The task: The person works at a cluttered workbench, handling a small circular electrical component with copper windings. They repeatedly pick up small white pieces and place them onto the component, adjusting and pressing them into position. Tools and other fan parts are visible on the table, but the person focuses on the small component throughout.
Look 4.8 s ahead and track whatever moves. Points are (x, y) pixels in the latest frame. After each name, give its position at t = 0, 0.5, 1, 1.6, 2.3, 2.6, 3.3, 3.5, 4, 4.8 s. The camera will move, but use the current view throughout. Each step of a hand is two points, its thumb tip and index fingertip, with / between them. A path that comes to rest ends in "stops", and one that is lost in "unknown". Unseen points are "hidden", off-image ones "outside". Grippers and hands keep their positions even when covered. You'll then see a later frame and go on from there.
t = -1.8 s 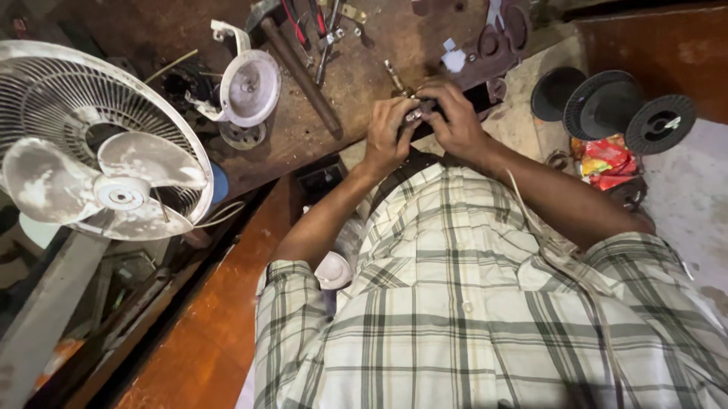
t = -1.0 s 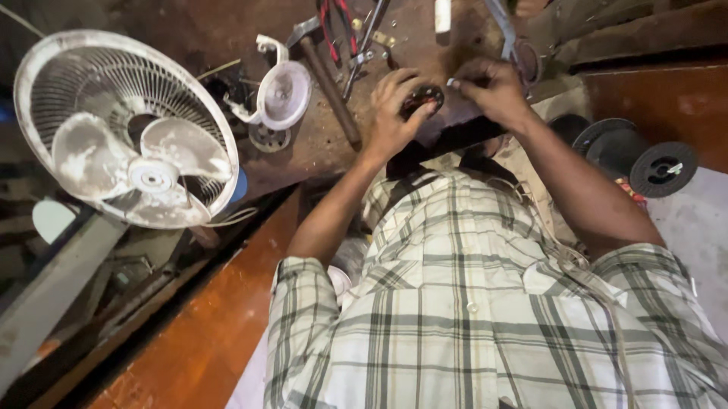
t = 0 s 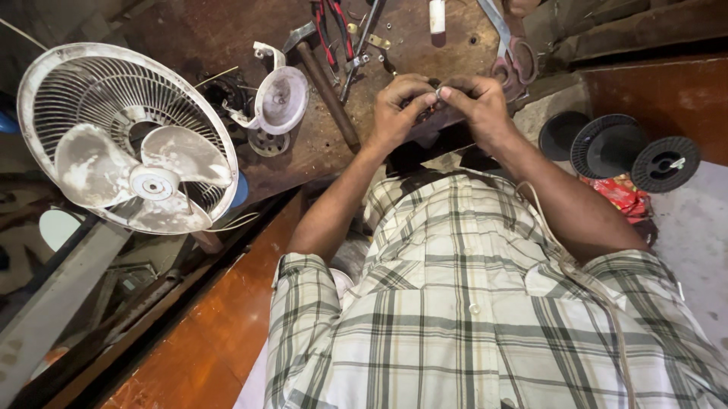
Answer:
round stator with copper windings: (425, 106) (418, 102) (425, 121) (420, 126) (429, 125) (431, 125) (428, 123) (427, 122) (417, 119) (412, 113)
small white insulation piece: (439, 92) (429, 84) (451, 115) (433, 128) (437, 125) (440, 120) (436, 120) (433, 119) (430, 118) hidden
left hand: (432, 98)/(432, 92) (426, 92)/(424, 86) (433, 130)/(415, 104) (424, 132)/(423, 110) (433, 128)/(429, 106) (432, 124)/(428, 109) (431, 125)/(425, 111) (429, 126)/(425, 112) (427, 121)/(423, 103) (421, 119)/(414, 103)
right hand: (444, 93)/(439, 91) (436, 90)/(435, 80) (455, 113)/(457, 108) (442, 130)/(439, 124) (453, 131)/(443, 126) (456, 122)/(447, 113) (449, 127)/(443, 118) (446, 131)/(436, 120) (437, 125)/(435, 113) (425, 118)/(428, 105)

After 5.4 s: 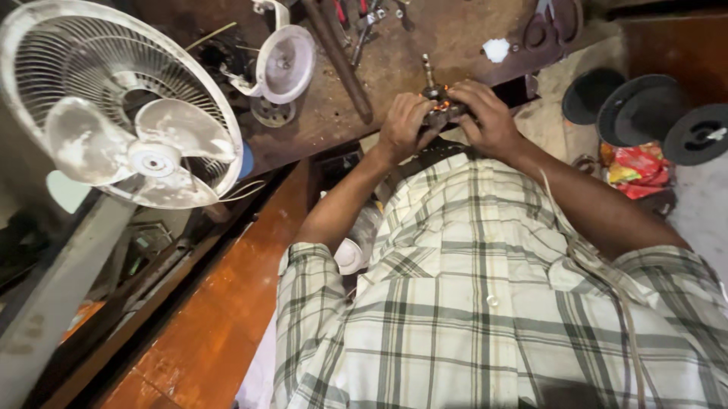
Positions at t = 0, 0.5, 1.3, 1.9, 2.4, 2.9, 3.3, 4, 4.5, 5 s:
round stator with copper windings: (441, 110) (444, 104) (434, 59) (442, 51) (450, 44) (448, 50) (444, 61) (463, 48) (447, 40) (442, 41)
small white insulation piece: hidden hidden (491, 37) (511, 16) (479, 20) (471, 10) (472, 19) (478, 18) (470, 17) (491, 13)
left hand: (440, 125)/(432, 102) (446, 122)/(435, 99) (425, 71)/(414, 52) (447, 56)/(434, 23) (470, 24)/(472, 20) (460, 19)/(465, 12) (462, 31)/(467, 22) (473, 27)/(475, 21) (468, 8)/(464, 2) (453, 40)/(439, 16)
right hand: (461, 117)/(454, 92) (465, 113)/(455, 91) (495, 44)/(504, 28) (510, 12)/outside (487, 17)/(487, 12) (479, 12)/(476, 3) (480, 21)/(478, 12) (485, 17)/(481, 14) (474, 16)/outside (510, 12)/outside

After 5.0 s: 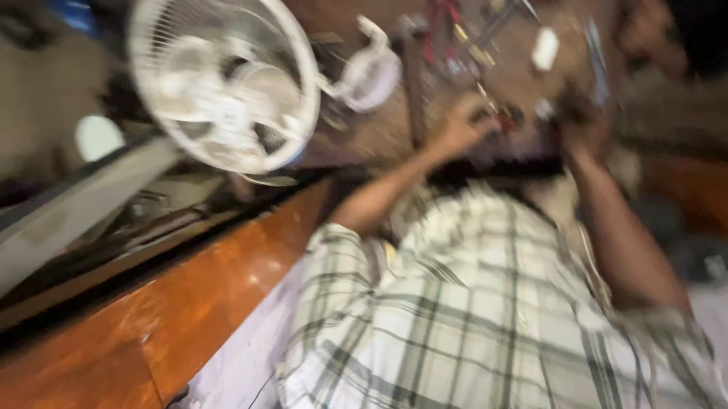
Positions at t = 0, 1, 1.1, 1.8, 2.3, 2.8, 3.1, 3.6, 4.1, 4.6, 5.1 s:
round stator with copper windings: (500, 117) (500, 127) (502, 128) (501, 127) (496, 125) (491, 124) (491, 127) (486, 168) (496, 149) (498, 128) (493, 124)
small white insulation piece: (544, 109) (514, 127) (513, 128) (509, 123) hidden hidden hidden hidden hidden hidden hidden
left hand: (510, 119)/(503, 97) (506, 133)/(508, 109) (505, 135)/(508, 111) (503, 126)/(499, 113) (504, 124)/(502, 106) (497, 122)/(494, 111) (493, 131)/(497, 111) (480, 180)/(481, 158) (490, 162)/(497, 139) (486, 135)/(490, 113) (486, 130)/(477, 111)
right hand: (560, 113)/(556, 96) (522, 136)/(520, 128) (522, 137)/(519, 128) (521, 132)/(515, 124) (520, 134)/(511, 117) (508, 124)/(507, 114) (506, 131)/(518, 107) (498, 176)/(500, 156) (502, 159)/(503, 139) (497, 131)/(507, 111) (560, 108)/(572, 103)

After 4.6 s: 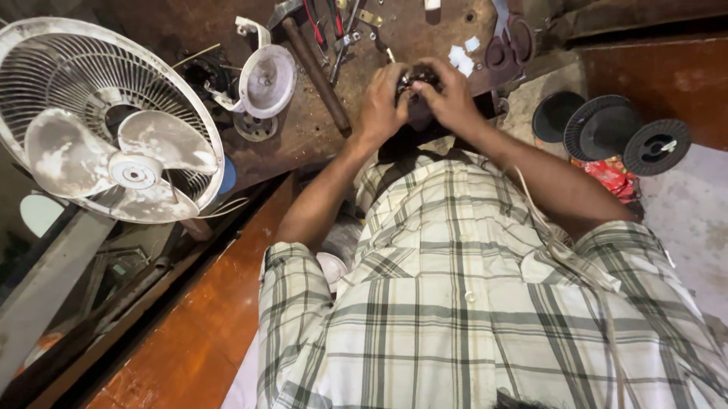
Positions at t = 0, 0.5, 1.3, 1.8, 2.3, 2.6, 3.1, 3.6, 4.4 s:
round stator with copper windings: (417, 82) (411, 78) (411, 76) (410, 75) (418, 62) (421, 71) (417, 78) stops
small white insulation piece: (472, 44) hidden hidden hidden (448, 38) (439, 44) (432, 46) stops
left hand: (409, 92)/(404, 70) (407, 87)/(392, 70) (407, 82)/(392, 64) (408, 78)/(394, 61) (433, 57)/(426, 35) (432, 52)/(435, 45) (426, 51)/(430, 41) (431, 56)/(432, 43) (423, 55)/(423, 46)
right hand: (417, 85)/(420, 61) (473, 40)/(483, 30) (475, 40)/(464, 20) (480, 27)/(461, 11) (449, 36)/(452, 34) (443, 43)/(443, 35) (440, 44)/(436, 43) (441, 46)/(440, 43) (491, 65)/(511, 10)

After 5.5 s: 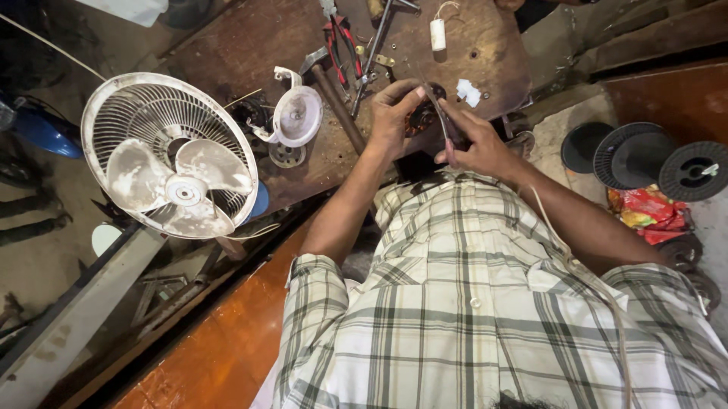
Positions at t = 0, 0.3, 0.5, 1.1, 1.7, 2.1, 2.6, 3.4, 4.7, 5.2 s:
scissors with maroon handles: (444, 123) (442, 119) (441, 116) (504, 62) stops
small white insulation piece: (424, 87) (425, 86) (428, 88) (440, 96) (443, 89) (442, 89) (439, 89) (436, 89) (438, 110) (444, 102)
small white insulation piece: (465, 89) (465, 89) (465, 89) (463, 89) (445, 90) (445, 92) hidden hidden hidden hidden
left hand: (421, 92)/(423, 85) (420, 92)/(421, 85) (422, 93)/(424, 86) (435, 98)/(435, 93) (435, 95)/(438, 89) (435, 91)/(438, 88) (435, 92)/(437, 87) (433, 90)/(431, 87) (437, 115)/(429, 94) (440, 109)/(433, 91)
right hand: (445, 149)/(440, 98) (440, 159)/(443, 96) (440, 157)/(442, 94) (471, 100)/(474, 80) (451, 89)/(448, 85) (452, 87)/(448, 82) (446, 87)/(442, 83) (443, 93)/(440, 78) (451, 110)/(442, 105) (451, 105)/(446, 99)

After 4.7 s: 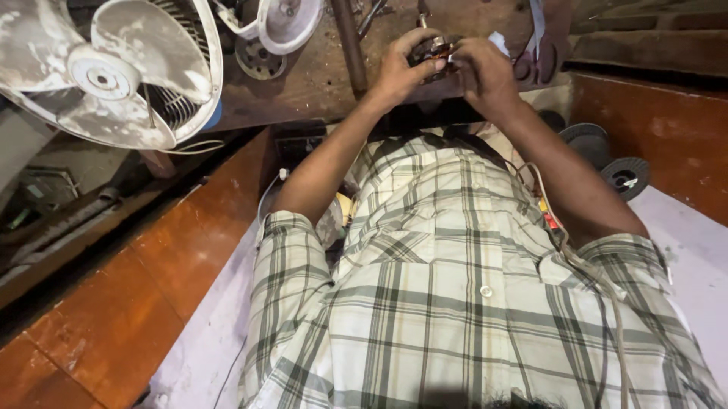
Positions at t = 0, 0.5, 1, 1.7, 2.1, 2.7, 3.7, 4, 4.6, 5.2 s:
round stator with copper windings: (435, 59) (442, 53) (441, 54) (447, 49) (445, 48) (438, 54) (439, 95) (440, 101) (444, 80) (431, 59)
left hand: (443, 63)/(441, 35) (448, 57)/(447, 32) (444, 60)/(443, 37) (449, 49)/(442, 32) (451, 47)/(450, 31) (460, 37)/(458, 16) (440, 102)/(438, 82) (435, 115)/(434, 92) (438, 96)/(446, 68) (425, 62)/(419, 41)
right hand: (462, 63)/(458, 54) (466, 57)/(466, 49) (465, 53)/(462, 47) (466, 58)/(460, 46) (465, 56)/(453, 42) (451, 49)/(449, 39) (447, 104)/(451, 76) (454, 113)/(454, 93) (446, 88)/(449, 66) (488, 37)/(493, 21)

